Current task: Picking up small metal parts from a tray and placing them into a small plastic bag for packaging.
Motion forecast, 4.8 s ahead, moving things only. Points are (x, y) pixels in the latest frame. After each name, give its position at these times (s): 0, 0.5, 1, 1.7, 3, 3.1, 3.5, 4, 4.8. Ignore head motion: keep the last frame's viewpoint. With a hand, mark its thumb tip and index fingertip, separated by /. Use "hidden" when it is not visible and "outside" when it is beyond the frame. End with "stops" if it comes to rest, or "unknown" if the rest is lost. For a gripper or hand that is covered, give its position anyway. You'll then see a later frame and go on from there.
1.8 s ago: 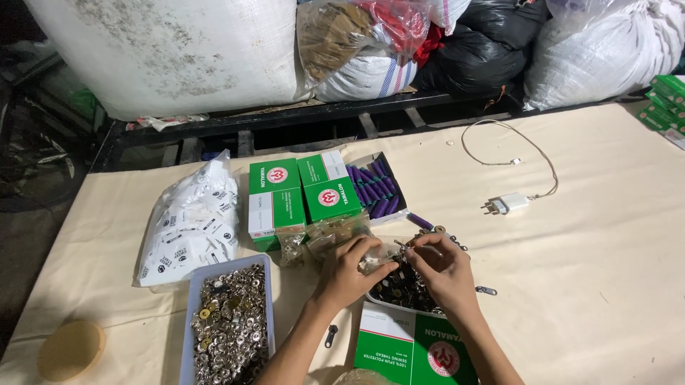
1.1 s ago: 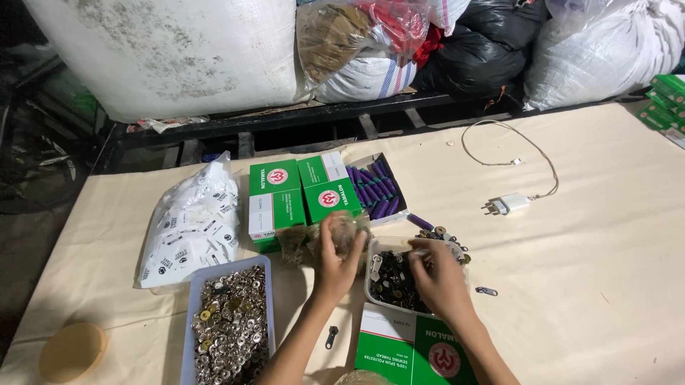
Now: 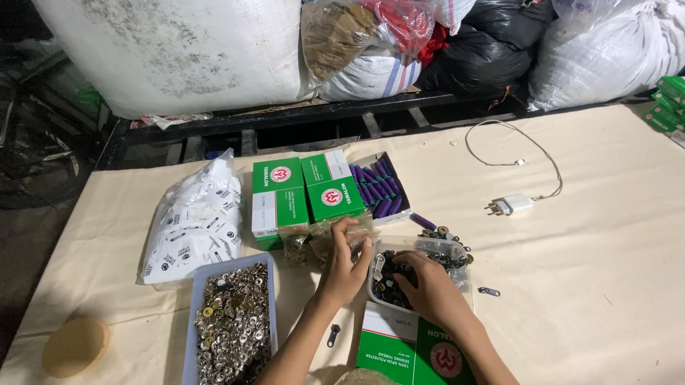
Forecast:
small clear plastic bag of metal parts: (358, 238) (367, 243) (368, 242) (373, 252) (369, 241) (369, 239) (368, 240) (364, 242) (368, 247)
left hand: (369, 242)/(359, 225) (383, 250)/(372, 218) (377, 254)/(373, 231) (391, 260)/(384, 238) (375, 244)/(380, 232) (373, 242)/(379, 231) (367, 241)/(377, 232) (359, 238)/(372, 235) (372, 247)/(376, 251)
right hand: (396, 276)/(393, 262) (402, 275)/(397, 265) (410, 252)/(405, 244) (422, 247)/(419, 238) (417, 267)/(417, 249) (416, 268)/(418, 250) (410, 271)/(409, 270) (416, 249)/(408, 248) (386, 284)/(399, 266)

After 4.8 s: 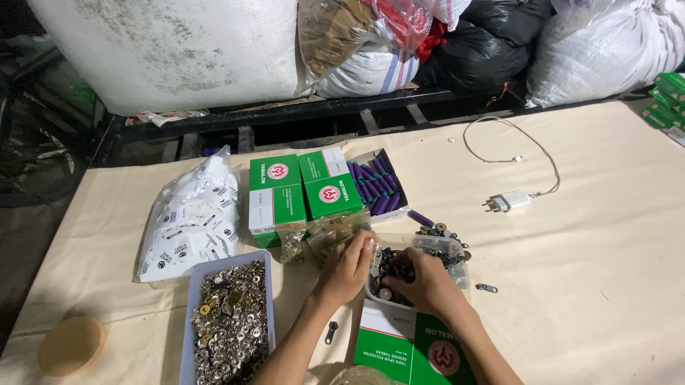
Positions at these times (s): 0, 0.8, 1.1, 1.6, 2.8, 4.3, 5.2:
left hand: (370, 243)/(374, 248) (384, 253)/(373, 246) (381, 251)/(371, 244) (381, 251)/(372, 243) (386, 254)/(375, 246) (385, 254)/(378, 244) (379, 245)/(370, 238)
right hand: (384, 281)/(397, 262) (405, 258)/(395, 254) (408, 272)/(396, 247) (401, 258)/(392, 244) (401, 296)/(408, 258) (413, 259)/(406, 241) (395, 288)/(395, 257)

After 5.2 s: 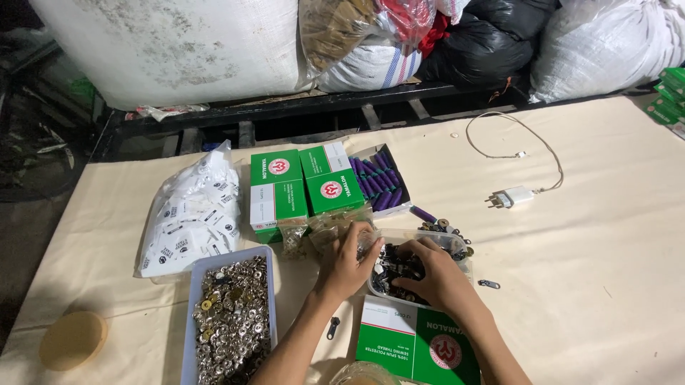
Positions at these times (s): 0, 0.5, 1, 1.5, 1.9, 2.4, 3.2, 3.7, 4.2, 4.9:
small clear plastic bag of metal parts: (366, 242) (366, 241) (366, 241) (366, 243) (367, 244) (370, 248) (374, 254) (380, 260) (371, 255) (366, 265)
small metal zipper slider: hidden hidden hidden hidden hidden hidden (409, 243) (396, 258) hidden hidden
left hand: (382, 240)/(372, 234) (381, 241)/(371, 234) (380, 241)/(370, 234) (381, 243)/(371, 235) (381, 243)/(372, 235) (385, 249)/(375, 239) (389, 255)/(387, 241) (384, 262)/(383, 251) (391, 250)/(375, 246) (391, 258)/(367, 256)
right hand: (397, 283)/(397, 253) (409, 258)/(402, 248) (403, 270)/(403, 258) (408, 262)/(405, 257) (410, 255)/(408, 249) (419, 259)/(419, 224) (410, 248)/(410, 229) (404, 268)/(405, 261) (413, 248)/(403, 250) (399, 263)/(399, 254)

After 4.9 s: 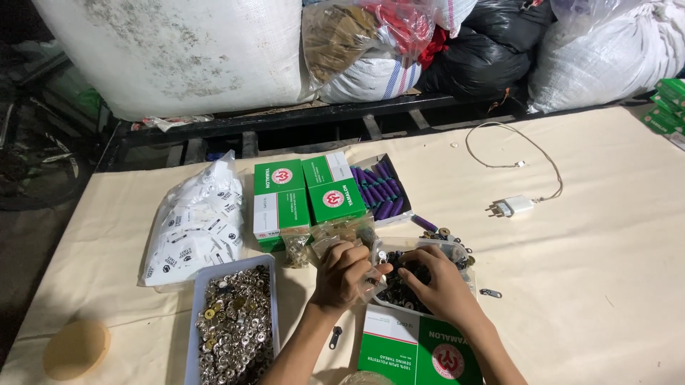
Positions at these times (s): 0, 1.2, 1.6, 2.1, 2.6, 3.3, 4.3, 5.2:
small clear plastic bag of metal parts: (367, 273) (378, 258) (392, 269) (352, 238) (353, 235) (356, 239) (363, 246) (383, 262)
left hand: (393, 266)/(368, 264) (382, 265)/(383, 245) (392, 273)/(402, 248) (358, 245)/(357, 227) (361, 243)/(357, 224) (374, 243)/(361, 217) (375, 245)/(373, 230) (395, 272)/(390, 247)
right hand: (400, 271)/(400, 262) (406, 258)/(403, 253) (397, 269)/(395, 263) (406, 257)/(410, 244) (388, 294)/(389, 261) (404, 282)/(398, 276) (397, 266)/(398, 268) (411, 257)/(407, 248)

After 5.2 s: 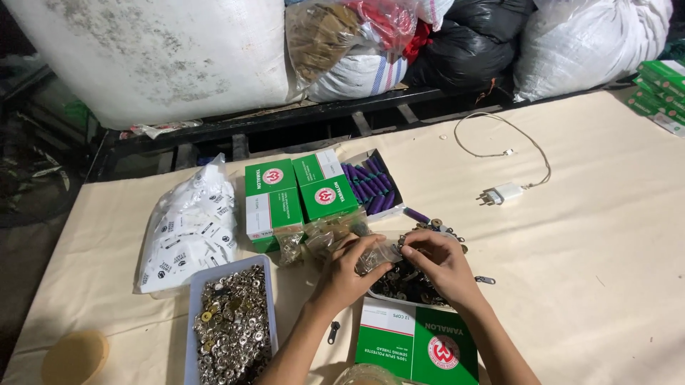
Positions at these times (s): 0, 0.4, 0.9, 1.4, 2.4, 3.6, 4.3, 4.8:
small clear plastic bag of metal parts: (377, 256) (378, 256) (364, 246) (359, 247) (367, 252) (360, 247) (349, 237) (363, 247)
left hand: (389, 264)/(382, 240) (389, 268)/(384, 243) (375, 252)/(371, 235) (371, 250)/(364, 235) (382, 255)/(374, 235) (375, 248)/(364, 232) (366, 236)/(352, 231) (380, 246)/(369, 238)
right hand: (404, 249)/(400, 240) (398, 253)/(393, 245) (405, 255)/(404, 239) (389, 296)/(390, 275) (399, 255)/(392, 249) (400, 263)/(403, 255) (420, 258)/(417, 248) (411, 283)/(409, 275)

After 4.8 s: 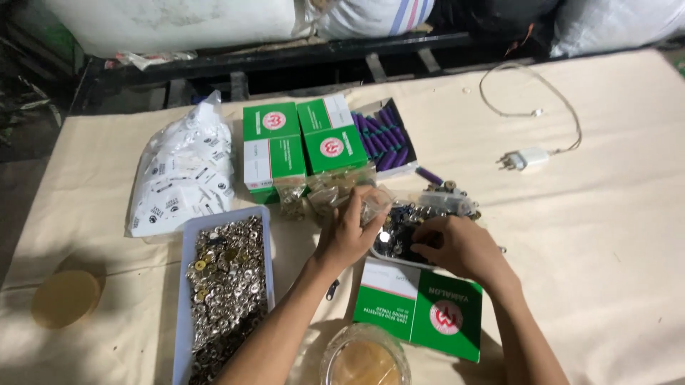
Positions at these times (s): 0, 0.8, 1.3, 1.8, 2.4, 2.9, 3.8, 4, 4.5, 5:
small clear plastic bag of metal parts: (370, 207) (374, 211) (376, 214) (373, 206) (360, 196) (360, 190) (358, 193) (359, 192) (359, 196) (359, 198)
left hand: (389, 208)/(378, 198) (389, 213)/(379, 199) (391, 215)/(382, 199) (380, 209)/(380, 200) (370, 193)/(362, 174) (363, 193)/(364, 170) (362, 191)/(361, 168) (362, 193)/(361, 169) (362, 194)/(364, 173) (375, 196)/(358, 169)
right hand: (418, 249)/(416, 240) (424, 205)/(422, 205) (427, 200)/(421, 201) (433, 217)/(430, 210) (394, 250)/(418, 222) (410, 215)/(414, 225) (428, 217)/(418, 212) (430, 223)/(420, 209) (427, 226)/(421, 210) (393, 245)/(396, 212)

